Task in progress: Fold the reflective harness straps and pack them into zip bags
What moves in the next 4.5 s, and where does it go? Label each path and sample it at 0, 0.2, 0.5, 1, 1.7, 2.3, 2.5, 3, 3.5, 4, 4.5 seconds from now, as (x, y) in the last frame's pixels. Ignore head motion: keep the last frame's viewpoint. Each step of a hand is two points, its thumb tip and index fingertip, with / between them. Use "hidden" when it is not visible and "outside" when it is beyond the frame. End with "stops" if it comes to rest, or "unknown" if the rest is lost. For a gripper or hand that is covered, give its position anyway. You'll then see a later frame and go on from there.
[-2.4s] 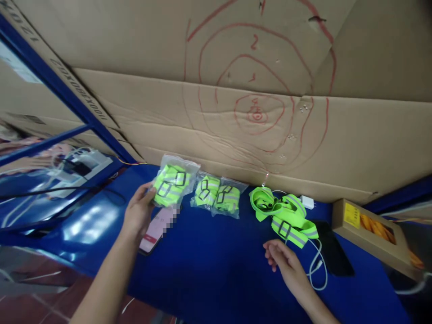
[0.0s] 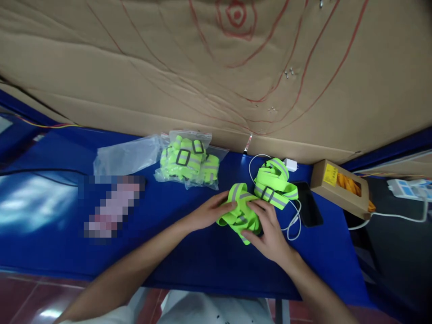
green reflective harness with black buckle: (241, 212) (240, 207) (238, 207) (226, 195) (230, 202) (224, 216) (221, 228) (235, 234) (209, 258) (203, 255) (224, 233)
left hand: (238, 203)/(243, 197) (236, 207)/(236, 183) (239, 227)/(246, 197) (217, 207)/(225, 212) (222, 207)/(231, 179) (212, 224)/(226, 217) (190, 259)/(223, 235) (233, 263)/(232, 253) (231, 247)/(232, 226) (220, 258)/(226, 238) (216, 259)/(221, 241)
right hand: (246, 229)/(248, 204) (246, 229)/(244, 203) (251, 230)/(237, 217) (247, 226)/(239, 212) (247, 230)/(238, 212) (242, 231)/(238, 210) (250, 227)/(243, 208) (254, 213)/(253, 201) (234, 236)/(225, 219) (232, 240)/(222, 225) (255, 226)/(246, 214)

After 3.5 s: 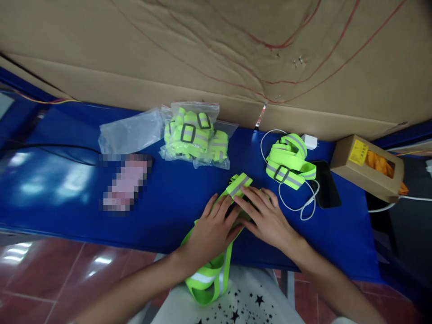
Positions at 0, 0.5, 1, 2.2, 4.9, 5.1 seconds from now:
green reflective harness with black buckle: (219, 234) (213, 231) (233, 212) (244, 229) (241, 216) (250, 205)
left hand: (241, 224)/(242, 205) (230, 234)/(236, 216) (226, 234)/(231, 219) (246, 224)/(252, 208) (153, 204)/(126, 194) (231, 209)/(246, 214)
right hand: (244, 214)/(235, 198) (242, 218)/(232, 204) (266, 206)/(258, 194) (255, 208)/(254, 197) (379, 196)/(398, 185) (296, 207)/(280, 193)

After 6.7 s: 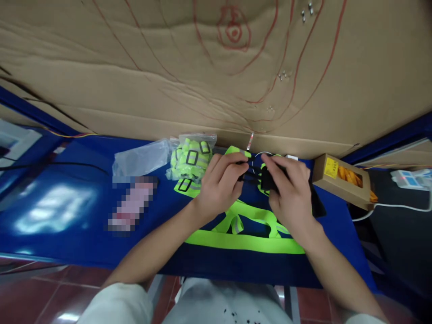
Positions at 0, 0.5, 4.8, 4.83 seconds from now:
green reflective harness with black buckle: (242, 212) (239, 203) (239, 193) (238, 193)
left hand: (238, 171)/(249, 171) (231, 164)/(240, 161) (211, 190)/(213, 182) (216, 188)/(215, 182)
right hand: (280, 183)/(262, 155) (267, 175)/(250, 152) (256, 169)/(247, 179) (256, 169)/(247, 178)

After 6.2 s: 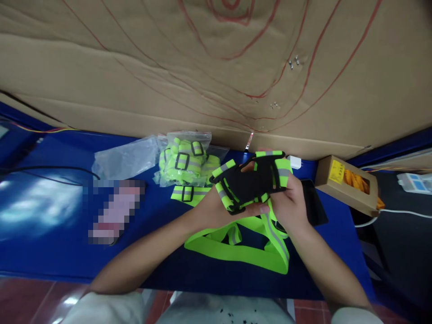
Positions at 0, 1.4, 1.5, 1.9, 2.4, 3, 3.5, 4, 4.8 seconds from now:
left hand: (272, 208)/(276, 193) (259, 208)/(260, 201) (259, 206)/(260, 203) (261, 198)/(265, 181) (261, 204)/(258, 183) (253, 202)/(263, 189) (251, 182)/(253, 156) (260, 199)/(262, 180) (271, 214)/(273, 199)

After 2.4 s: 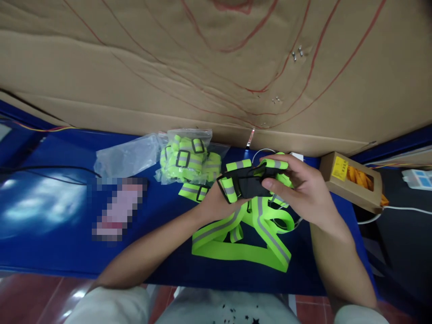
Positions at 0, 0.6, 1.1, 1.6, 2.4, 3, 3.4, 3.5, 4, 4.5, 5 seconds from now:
green reflective harness with black buckle: (246, 212) (244, 209) (240, 202) (243, 208) (252, 211) (250, 214) (247, 210) (242, 206) (251, 204) (254, 197) (240, 177)
left hand: (263, 201)/(260, 180) (254, 199)/(265, 187) (253, 179)/(255, 153) (262, 196)/(263, 177) (273, 211)/(275, 197) (270, 217)/(285, 213) (256, 208)/(275, 203) (259, 208)/(268, 194) (257, 220)/(266, 197) (267, 196)/(276, 187) (244, 163)/(247, 161)
right hand: (267, 184)/(265, 161) (272, 195)/(262, 185) (261, 189)/(259, 150) (259, 190)/(251, 164) (263, 189)/(258, 175) (272, 183)/(264, 169) (265, 200)/(249, 182) (258, 212)/(244, 179) (266, 197)/(257, 164) (262, 178)/(262, 159) (251, 185)/(252, 155)

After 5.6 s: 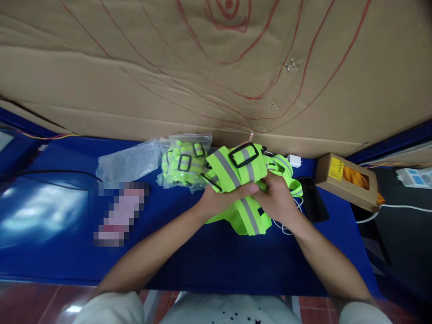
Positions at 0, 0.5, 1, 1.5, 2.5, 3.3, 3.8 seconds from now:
green reflective harness with black buckle: (240, 184) (232, 181) (251, 203) (254, 201) (247, 191) (245, 203) (248, 199)
left hand: (255, 183)/(248, 164) (240, 164)/(244, 159) (269, 204)/(269, 190) (244, 183)/(263, 185) (263, 202)/(261, 185) (254, 201)/(266, 191) unknown
right hand: (242, 184)/(247, 185) (233, 186)/(238, 184) (253, 195)/(251, 172) (260, 183)/(246, 173) (250, 188)/(251, 167) (260, 188)/(245, 181) (258, 202)/(252, 168)

